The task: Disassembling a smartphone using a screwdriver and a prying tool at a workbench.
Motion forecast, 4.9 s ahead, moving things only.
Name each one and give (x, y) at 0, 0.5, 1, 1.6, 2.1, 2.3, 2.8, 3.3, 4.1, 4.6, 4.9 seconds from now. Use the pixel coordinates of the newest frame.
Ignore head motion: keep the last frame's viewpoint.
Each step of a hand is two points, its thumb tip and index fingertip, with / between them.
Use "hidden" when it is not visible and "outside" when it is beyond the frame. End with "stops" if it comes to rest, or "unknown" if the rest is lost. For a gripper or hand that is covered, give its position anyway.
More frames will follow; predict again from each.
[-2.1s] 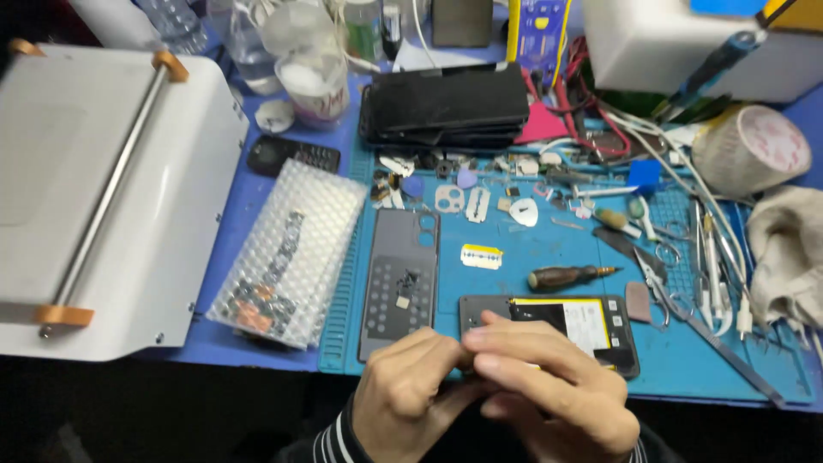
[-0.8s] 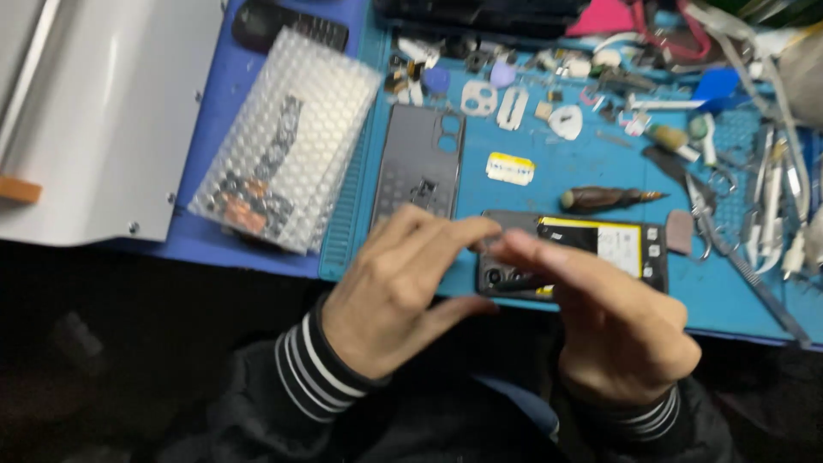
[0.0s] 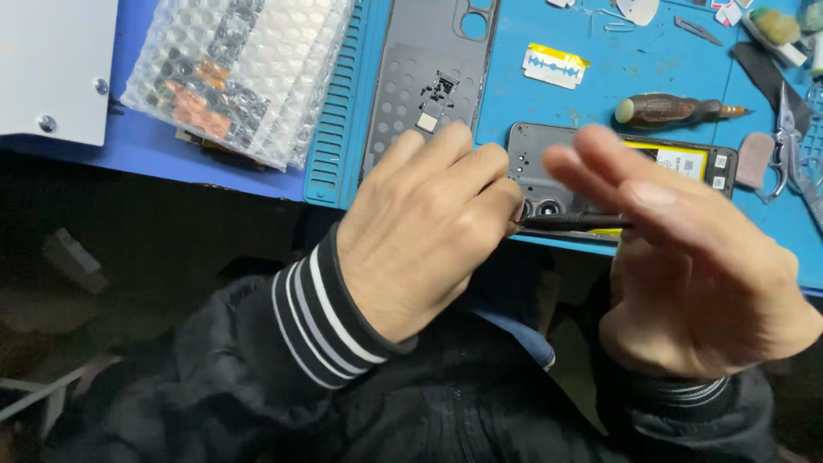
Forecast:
slim black precision screwdriver: (604, 223) (622, 201) (688, 177) (726, 174) (726, 175) (697, 207) (649, 201) (631, 243) (627, 224) (629, 213) (629, 217)
left hand: (508, 203)/(501, 206) (513, 202)/(496, 216) (501, 195)/(495, 229) (451, 137)/(468, 153) (398, 68)/(427, 43) (447, 90)/(455, 34) (493, 197)/(502, 176) (539, 240)/(570, 192) (571, 239)/(592, 198) (488, 209)/(516, 160) (515, 198)/(516, 196)
right hand: (619, 221)/(640, 190) (651, 187)/(740, 140) (778, 175)/(757, 138) outside/(803, 120) outside (804, 193)/(793, 158) (700, 193)/(775, 145) (636, 260)/(746, 238) (669, 204)/(699, 180) (677, 222)/(713, 175) (678, 212)/(711, 164)

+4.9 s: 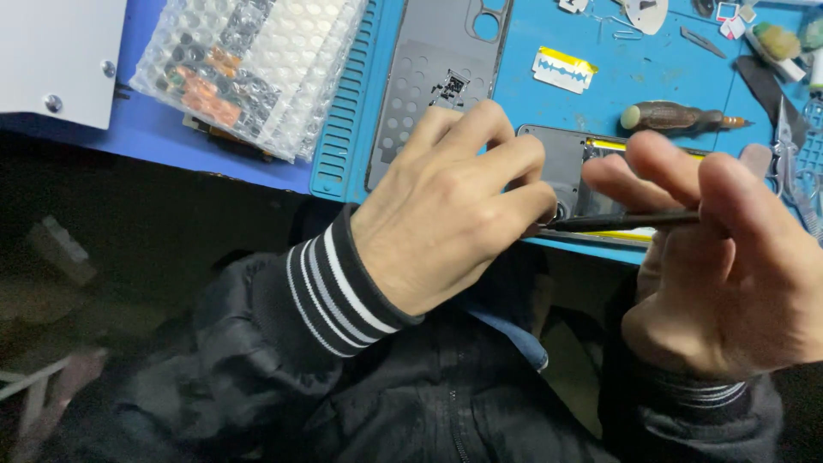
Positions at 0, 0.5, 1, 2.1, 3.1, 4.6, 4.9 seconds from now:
slim black precision screwdriver: (643, 221) (657, 242) (658, 246) (665, 233) hidden outside outside
brown-handled screwdriver with gold collar: (678, 118) (678, 118) (678, 118) (678, 118) (678, 118) (683, 214) (676, 222)
left hand: (530, 198)/(531, 196) (559, 191)/(542, 201) (560, 193)/(542, 204) (558, 201)/(549, 207) (574, 203)/(558, 219) (519, 229)/(525, 218) (526, 244)/(519, 231)
right hand: (690, 219)/(730, 172) (675, 227)/(718, 222) (662, 244)/(744, 204) (683, 228)/(733, 207) unknown

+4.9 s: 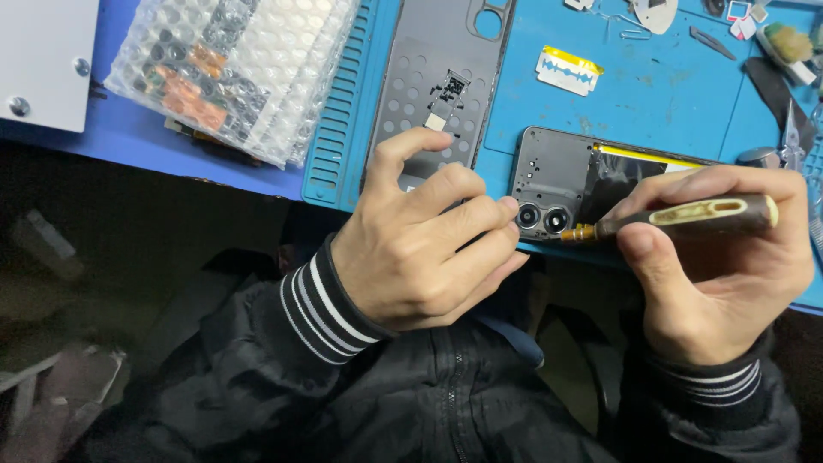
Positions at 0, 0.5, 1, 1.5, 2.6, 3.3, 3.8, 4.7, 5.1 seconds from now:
opened smartphone with exposed battery: (617, 188) (617, 188) (617, 188) (617, 188) (617, 188) (662, 189) (668, 177) (695, 192) (710, 193)
brown-handled screwdriver with gold collar: (675, 219) (694, 218) (786, 189) outside hidden (821, 265) (734, 245) (783, 261) outside
left hand: (519, 244)/(512, 230) (521, 240)/(516, 227) (476, 125)/(475, 129) (468, 69)/(483, 54) (547, 175)/(569, 167) (665, 261)/(699, 244) (679, 263)/(701, 245) (667, 269)/(697, 259) (585, 204)/(629, 110)
right hand: (624, 221)/(701, 187) (644, 218)/(720, 185) (787, 203)/(799, 160) outside outside (747, 255)/(791, 212) (720, 256)/(739, 210) (723, 270)/(767, 239) (814, 223)/outside

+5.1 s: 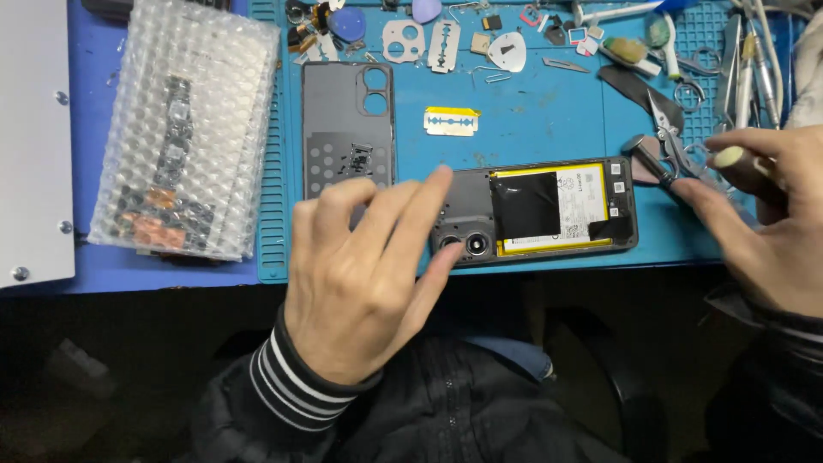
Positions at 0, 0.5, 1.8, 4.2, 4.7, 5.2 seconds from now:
opened smartphone with exposed battery: (534, 211) (543, 217) (593, 241) (586, 220) (588, 214) (602, 219)
slim black precision screwdriver: (656, 167) (767, 127) (778, 56) hidden hidden hidden
brown-handled screwdriver with gold collar: (750, 171) (796, 176) (782, 57) hidden hidden hidden
left hand: (458, 242)/(448, 172) (525, 272)/(502, 160) (521, 250)/(566, 216) (529, 261)/(556, 185) (522, 258)/(557, 182) (521, 247)/(562, 193)
right hand: (678, 194)/(716, 144) (734, 166)/(763, 140) (776, 72)/(814, 17) unknown

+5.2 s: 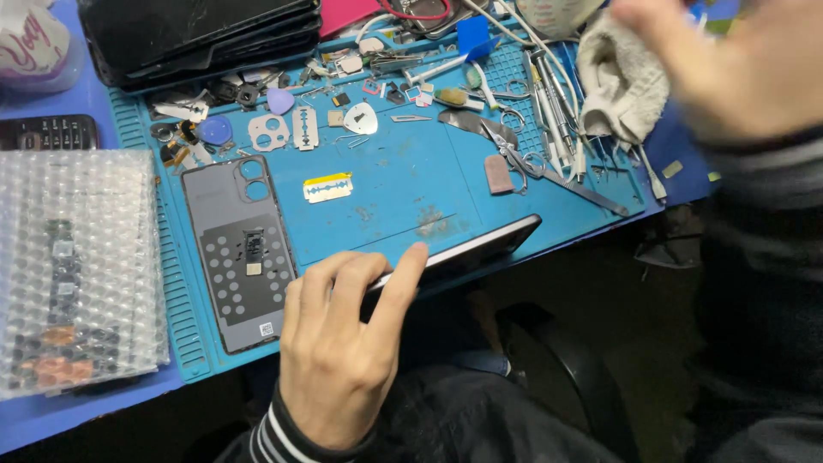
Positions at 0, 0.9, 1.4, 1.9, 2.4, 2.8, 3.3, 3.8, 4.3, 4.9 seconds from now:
opened smartphone with exposed battery: (447, 262) (394, 240) (387, 249) (372, 257) (346, 270) (368, 287) (335, 293) (326, 276) stops
thin metal scalpel prying tool: hidden hidden hidden (571, 81) (619, 98) (634, 153) (568, 223) (540, 230) (536, 234) (537, 240)
left hand: (406, 297)/(417, 245) (458, 316)/(362, 183) (390, 351)/(397, 207) (377, 330)/(363, 212) (350, 322)/(353, 230) (339, 342)/(364, 281) (301, 327)/(289, 290) (286, 306)/(279, 276) (291, 306)/(282, 274) (306, 311)/(292, 280)
right hand: (585, 74)/(602, 31) (468, 405)/(454, 304) (566, 77)/(574, 66) (564, 88)/(576, 76) (612, 125)/(626, 113) (616, 161)/(628, 117) (517, 228)/(546, 209) (508, 238)/(530, 216) (505, 246)/(526, 218) (514, 248)/(534, 230)

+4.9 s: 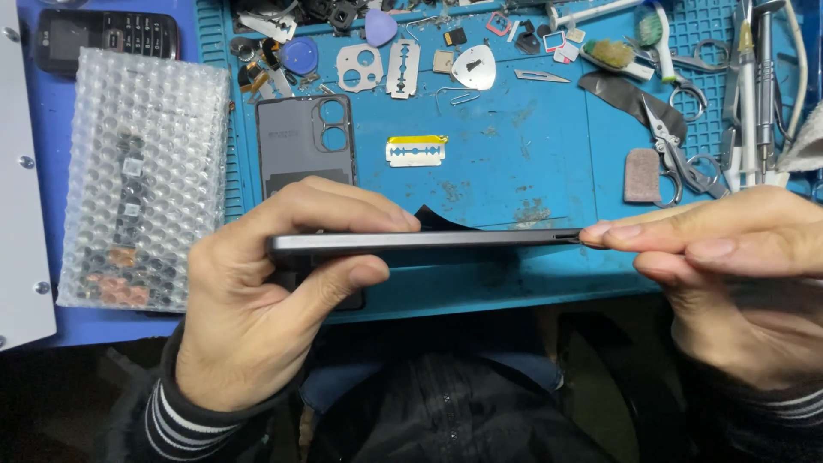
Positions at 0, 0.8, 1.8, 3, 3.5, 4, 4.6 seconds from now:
opened smartphone with exposed battery: (427, 240) (425, 245) (435, 256) (435, 256) (439, 265) (429, 256) (422, 256)
thin metal scalpel prying tool: (707, 260) (698, 275) (716, 274) (739, 293) (731, 295) (725, 293) (758, 336)
left hand: (391, 273)/(383, 234) (436, 274)/(406, 233) (447, 283)/(410, 244) (450, 288)/(420, 248) (450, 298)/(421, 258) (442, 285)/(412, 249) (436, 283)/(406, 247)
right hand: (663, 257)/(711, 247) (660, 310)/(702, 278) (652, 299)/(694, 268) (638, 280)/(676, 260) (644, 273)/(670, 268) (671, 257)/(618, 245) (669, 274)/(604, 257)

